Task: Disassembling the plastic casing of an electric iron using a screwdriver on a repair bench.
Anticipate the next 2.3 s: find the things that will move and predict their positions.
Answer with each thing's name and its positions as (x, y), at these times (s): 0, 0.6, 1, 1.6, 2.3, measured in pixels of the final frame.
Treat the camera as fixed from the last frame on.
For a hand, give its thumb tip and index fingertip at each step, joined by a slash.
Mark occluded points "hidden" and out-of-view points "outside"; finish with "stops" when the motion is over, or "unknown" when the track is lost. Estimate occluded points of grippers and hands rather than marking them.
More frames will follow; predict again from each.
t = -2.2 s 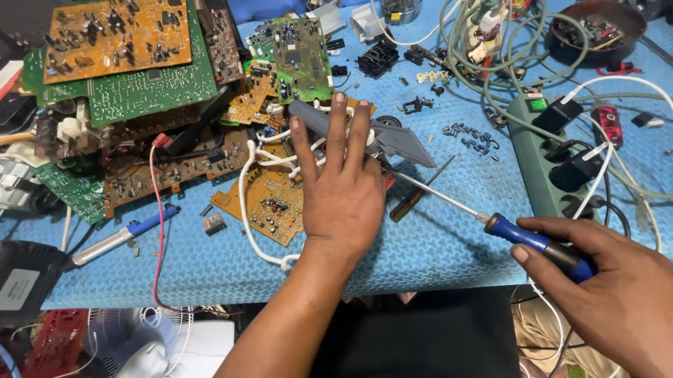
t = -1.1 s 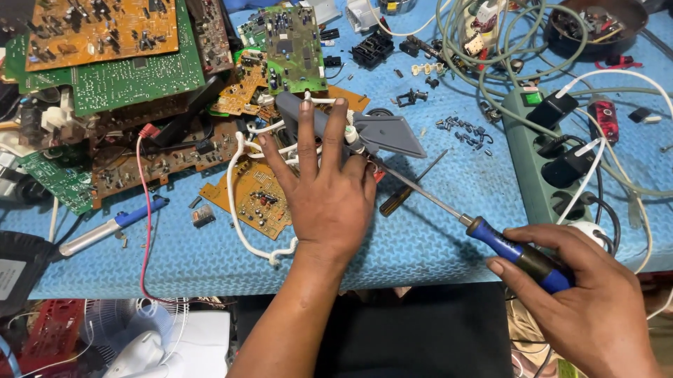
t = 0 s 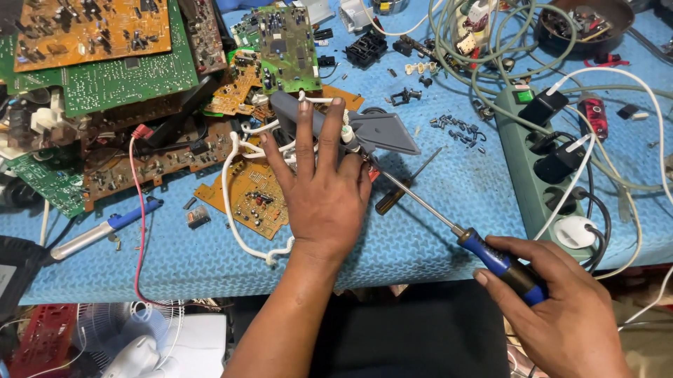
blue-handled screwdriver: (463, 233) (457, 186) (442, 174) (436, 172) (436, 172)
right hand: (483, 276)/(492, 243) (458, 237)/(464, 190) (440, 216)/(449, 177) (378, 184)/(374, 171) (370, 180)/(369, 175)

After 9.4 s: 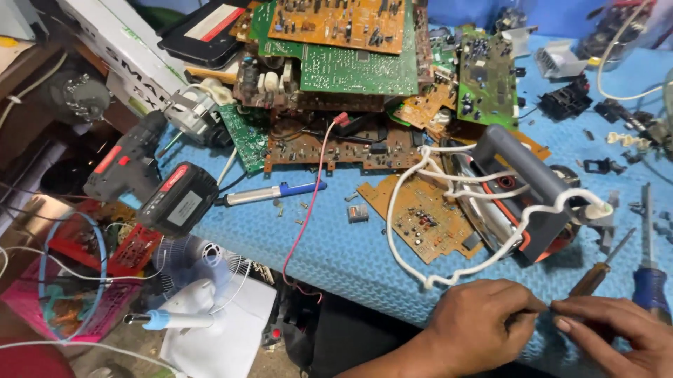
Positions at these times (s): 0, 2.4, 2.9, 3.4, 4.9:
small metal screw: (548, 308) hidden hidden hidden (599, 243)
right hand: (560, 324)/(556, 302) (588, 271)/(590, 249) unknown

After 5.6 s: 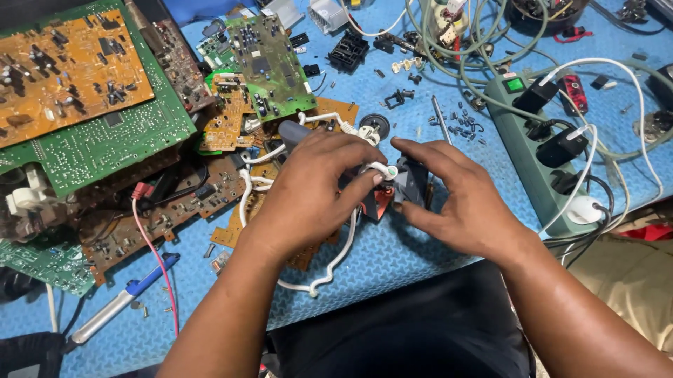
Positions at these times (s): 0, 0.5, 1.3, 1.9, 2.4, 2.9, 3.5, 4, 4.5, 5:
grey plastic rear cover: (410, 183) (423, 195) (419, 247) (422, 252) (424, 252) (427, 254) (430, 243) (411, 243) (413, 248) (395, 249)
left hand: (381, 175)/(381, 161) (393, 182)/(403, 157) (399, 267)/(397, 239) (380, 229)/(348, 187) (381, 225)/(354, 194) (382, 222)/(354, 194) (383, 223)/(355, 190) (382, 225)/(349, 184) (397, 264)/(397, 235) (346, 232)/(360, 228)
right hand: (403, 205)/(394, 142) (415, 220)/(406, 166) (406, 270)/(396, 225) (412, 273)/(392, 230) (425, 280)/(398, 236) (437, 283)/(401, 245) (435, 268)/(380, 205) (401, 270)/(390, 222) (426, 278)/(408, 232) (392, 221)/(396, 215)

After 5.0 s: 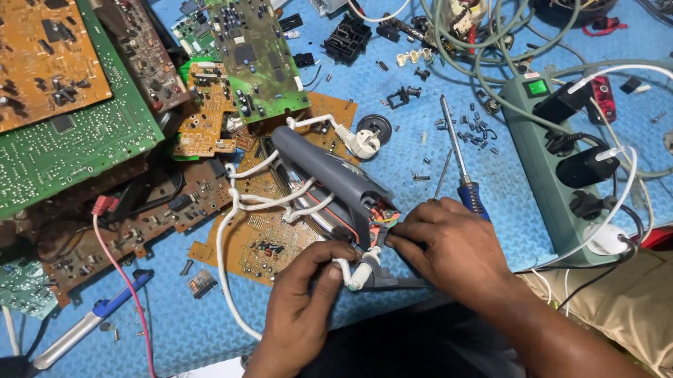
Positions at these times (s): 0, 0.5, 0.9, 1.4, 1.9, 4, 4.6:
blue-handled screwdriver: (466, 182) (466, 182) (466, 182) (470, 187) (470, 191) hidden (518, 205)
grey plastic rear cover: (391, 279) (397, 280) (398, 280) (398, 282) (404, 283) (412, 278) (412, 278)
left hand: (335, 266)/(352, 258) (351, 276)/(363, 261) (350, 281)/(363, 261) (348, 300)/(369, 266) (391, 292)/(371, 247) (432, 328)/(403, 276) (368, 250)/(386, 187)
right hand: (389, 241)/(394, 233) (427, 185)/(432, 181) (422, 170)/(426, 170) (464, 243)/(469, 198) (487, 243)/(473, 198) unknown

